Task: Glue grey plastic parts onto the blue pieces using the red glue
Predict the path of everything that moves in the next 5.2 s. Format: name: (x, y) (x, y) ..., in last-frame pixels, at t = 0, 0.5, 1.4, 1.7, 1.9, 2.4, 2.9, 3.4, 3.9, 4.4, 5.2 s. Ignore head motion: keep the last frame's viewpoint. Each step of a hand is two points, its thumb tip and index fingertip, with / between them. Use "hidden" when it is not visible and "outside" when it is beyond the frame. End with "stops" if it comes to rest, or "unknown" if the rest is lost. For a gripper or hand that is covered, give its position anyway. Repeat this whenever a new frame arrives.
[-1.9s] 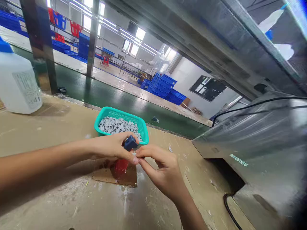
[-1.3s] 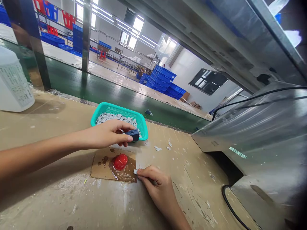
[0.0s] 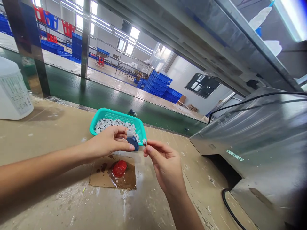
blue piece with grey tip: (133, 141) (132, 142) (138, 134) (136, 127) hidden (94, 86) (81, 91) (81, 91) (81, 91) (81, 91) hidden
blue piece with grey tip: (132, 113) (132, 113) (132, 113) (132, 113) (132, 113) (132, 113) (118, 108) (103, 104) (103, 108) (104, 108) (133, 125)
small grey plastic part: (144, 142) (137, 146) (139, 142) (136, 133) hidden hidden hidden hidden hidden hidden hidden
small grey plastic part: hidden hidden hidden hidden hidden hidden (145, 132) (146, 170) (135, 178) (135, 178) (150, 153)
left hand: (137, 148)/(135, 141) (136, 150)/(123, 143) (142, 138)/(144, 145) (136, 129)/(138, 134) (107, 100)/(110, 101) (95, 98)/(92, 98) unknown
right hand: (146, 146)/(147, 141) (138, 148)/(136, 146) (141, 140)/(128, 127) (139, 128)/(130, 114) (135, 129)/(132, 120) (135, 134)/(130, 134) (146, 132)/(145, 133) (147, 172)/(147, 170) (137, 179)/(135, 179) (138, 179)/(135, 180) (150, 155)/(150, 154)

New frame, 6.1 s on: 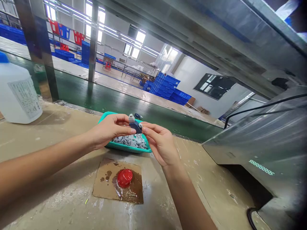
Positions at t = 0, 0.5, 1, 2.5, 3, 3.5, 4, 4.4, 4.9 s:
blue piece with grey tip: (135, 125) (132, 121) (122, 119) (80, 102) (80, 102) (80, 102) (80, 102) hidden hidden
blue piece with grey tip: (138, 116) hidden hidden (106, 105) (113, 110) (120, 117) (128, 122) (139, 134) (144, 148)
small grey plastic part: hidden hidden hidden (156, 151) (145, 185) (140, 186) (140, 189) (142, 188) (143, 187)
left hand: (137, 132)/(136, 126) (136, 127)/(137, 123) (126, 114)/(129, 121) (109, 109)/(107, 105) (112, 107)/(115, 104) (121, 111)/(122, 109) (126, 120)/(125, 117) (134, 134)/(135, 128) (134, 137)/(136, 132)
right hand: (142, 128)/(143, 125) (140, 137)/(129, 124) (144, 133)/(137, 124) (157, 152)/(153, 149) (150, 184)/(147, 185) (146, 188)/(139, 193) (147, 191)/(141, 196) (148, 192)/(142, 196) (149, 189)/(144, 192)

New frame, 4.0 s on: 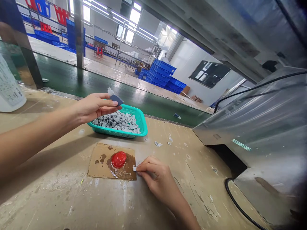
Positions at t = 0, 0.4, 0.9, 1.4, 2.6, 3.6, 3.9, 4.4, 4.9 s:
blue piece with grey tip: (115, 98) (125, 108) (129, 119) (124, 112) hidden (93, 89) (87, 83) stops
blue piece with grey tip: (177, 116) (177, 116) (177, 116) (177, 116) (177, 116) (177, 116) (177, 116) (151, 110) (126, 105)
small grey plastic part: (135, 169) (136, 168) (137, 166) (134, 117) hidden hidden hidden hidden hidden
small grey plastic part: hidden hidden hidden hidden hidden hidden (142, 119) (166, 135) (136, 169)
left hand: (118, 105)/(118, 102) (126, 117)/(127, 112) (127, 121)/(129, 116) (130, 125)/(126, 121) (113, 101)/(115, 101) (96, 96)/(92, 91) (118, 93)/(121, 85) (141, 104)/(139, 102) (124, 96)/(126, 97)
right hand: (141, 170)/(135, 174) (142, 170)/(136, 174) (143, 168)/(138, 170) (136, 119)/(136, 116) (138, 124)/(132, 120) (136, 128)/(133, 129) (147, 122)/(141, 119) (165, 138)/(163, 134) (141, 171)/(138, 174)

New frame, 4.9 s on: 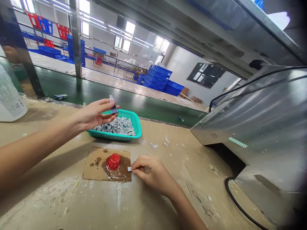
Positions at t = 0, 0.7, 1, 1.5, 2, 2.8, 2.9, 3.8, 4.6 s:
blue piece with grey tip: (114, 107) (116, 113) (120, 120) (117, 114) (114, 111) (113, 100) (113, 98) (108, 104) hidden
small grey plastic part: (130, 169) (129, 169) (130, 169) (130, 117) (125, 118) (125, 117) (127, 116) hidden hidden
left hand: (116, 100)/(118, 100) (121, 114)/(123, 114) (125, 125)/(126, 119) (125, 123)/(129, 119) (126, 121)/(127, 120) (124, 114)/(131, 112) (127, 115)/(133, 113) (118, 106)/(124, 111) (105, 102)/(103, 95)
right hand: (135, 170)/(132, 173) (134, 169)/(130, 175) (135, 170)/(131, 176) (131, 119)/(132, 116) (128, 120)/(125, 119) (126, 108)/(114, 102) (127, 109)/(119, 101) (126, 127)/(126, 127) (140, 124)/(137, 124)

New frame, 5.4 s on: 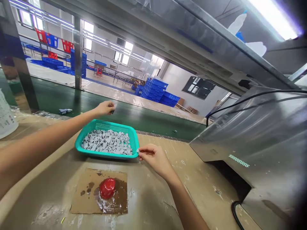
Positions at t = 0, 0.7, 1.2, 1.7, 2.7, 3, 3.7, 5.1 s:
blue piece with grey tip: (112, 109) (85, 137) (91, 142) (95, 143) (102, 152) (102, 147) (97, 141) (87, 107)
small grey plastic part: (138, 151) (123, 202) (123, 200) (122, 200) (132, 173) (125, 142) (120, 138) hidden
left hand: (116, 110)/(116, 110) (112, 132)/(118, 125) (115, 134)/(116, 134) (117, 140)/(120, 137) (120, 149)/(122, 146) (121, 150)/(123, 147) (121, 141)/(123, 139) (99, 113)/(98, 112)
right hand: (139, 152)/(136, 152) (128, 204)/(120, 208) (130, 202)/(121, 208) (130, 200)/(120, 206) (134, 177)/(130, 175) (127, 145)/(127, 143) (121, 150)/(115, 140) (131, 134)/(128, 135)

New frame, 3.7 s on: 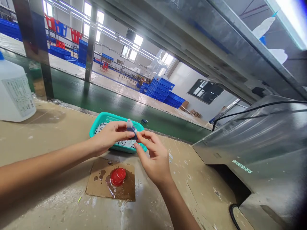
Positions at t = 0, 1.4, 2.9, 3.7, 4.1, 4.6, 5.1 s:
blue piece with grey tip: (132, 130) (107, 100) (60, 97) (60, 97) (60, 97) hidden hidden
blue piece with grey tip: (144, 121) (144, 121) (107, 99) (111, 109) (119, 113) (128, 122) (135, 132)
small grey plastic part: hidden (142, 130) (148, 149) (134, 186) (134, 185) (134, 184) (143, 173)
left hand: (137, 134)/(139, 133) (112, 107)/(110, 105) (106, 100)/(109, 97) (116, 111)/(118, 104) (122, 115)/(125, 111) (127, 123)/(132, 121) (136, 135)/(138, 132)
right hand: (136, 144)/(132, 133) (143, 130)/(140, 130) (146, 149)/(149, 150) (138, 188)/(135, 188) (138, 185)/(136, 187) (139, 185)/(136, 187) (146, 173)/(144, 174)

